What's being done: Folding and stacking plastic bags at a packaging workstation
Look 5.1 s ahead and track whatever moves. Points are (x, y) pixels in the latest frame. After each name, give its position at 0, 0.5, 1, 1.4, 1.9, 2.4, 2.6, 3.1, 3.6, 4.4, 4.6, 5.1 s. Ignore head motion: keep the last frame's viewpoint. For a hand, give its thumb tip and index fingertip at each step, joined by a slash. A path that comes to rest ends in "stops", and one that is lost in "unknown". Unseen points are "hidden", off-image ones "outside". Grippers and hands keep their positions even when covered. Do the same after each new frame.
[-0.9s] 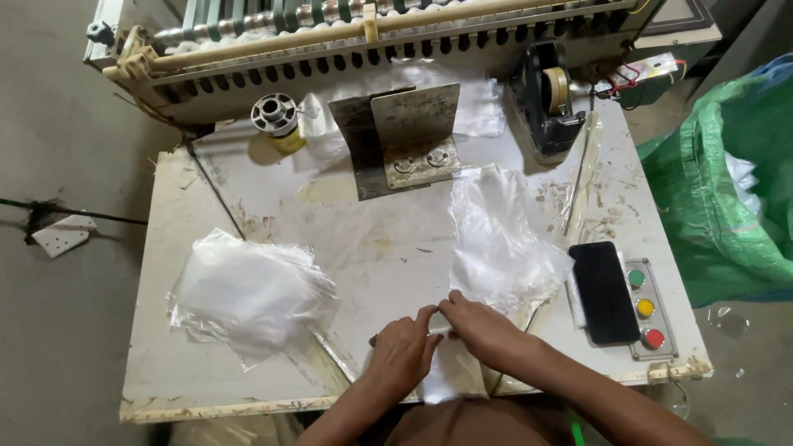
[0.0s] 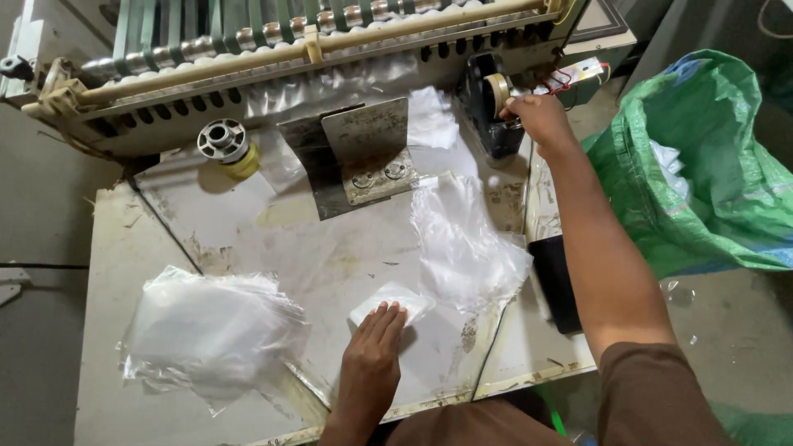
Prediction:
folded plastic bag packet: (392, 307) (411, 306) (446, 328) (452, 269) stops
bundle of clear plastic bags: (465, 242) (465, 242) (465, 242) (456, 237) (455, 214) (440, 428) (425, 395) (427, 416) (432, 311) (412, 293) (393, 282) (412, 277)
single clear plastic bag: hidden hidden hidden hidden hidden hidden hidden hidden hidden (266, 367) (269, 348) (358, 323)
left hand: (388, 335)/(403, 311) (420, 335)/(424, 316) (421, 336)/(431, 322) (396, 260)/(392, 251) (454, 260)/(426, 243) (412, 425)/(419, 414) (401, 424)/(419, 413) outside/(383, 391) (376, 350)/(346, 312) (247, 363)/(242, 358) (231, 355)/(240, 349) (322, 351)/(335, 327)
right hand: (509, 101)/(505, 117) (470, 226)/(465, 222) (441, 330)/(466, 302) (466, 245)/(488, 225) (464, 239)/(458, 219) (457, 428)/(436, 420) (460, 389)/(449, 365) (436, 385)/(408, 403) (434, 330)/(433, 317) (416, 316)/(405, 303) (381, 332)/(378, 329) (411, 319)/(412, 293)

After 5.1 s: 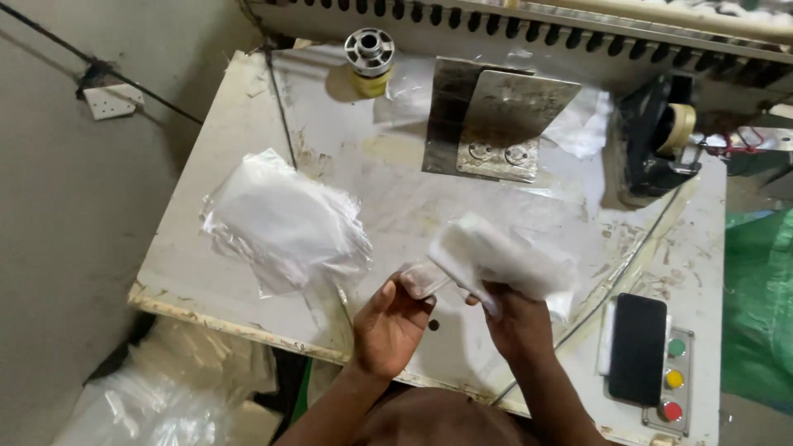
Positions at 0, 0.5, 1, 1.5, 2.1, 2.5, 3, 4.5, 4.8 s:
bundle of clear plastic bags: (496, 260) (446, 269) (447, 287) (464, 288) (452, 290) (461, 290) (451, 284) (481, 300) (464, 257)
single clear plastic bag: (424, 278) (451, 326) (491, 295) (498, 293) (542, 299) outside stops
left hand: (391, 288)/(411, 272) (441, 268)/(448, 261) (498, 340)/(528, 323) (465, 310)/(453, 260) (473, 308)/(473, 263) (471, 292)/(463, 246) (449, 298)/(449, 258) (472, 302)/(478, 290) (438, 282)/(476, 269)
right hand: (477, 299)/(486, 275) (449, 303)/(465, 273) (472, 318)/(480, 327) (509, 287)/(509, 266) (599, 295)/(611, 282) (632, 413)/(599, 384) (444, 317)/(451, 269) (497, 305)/(495, 287) (720, 158)/(735, 149)

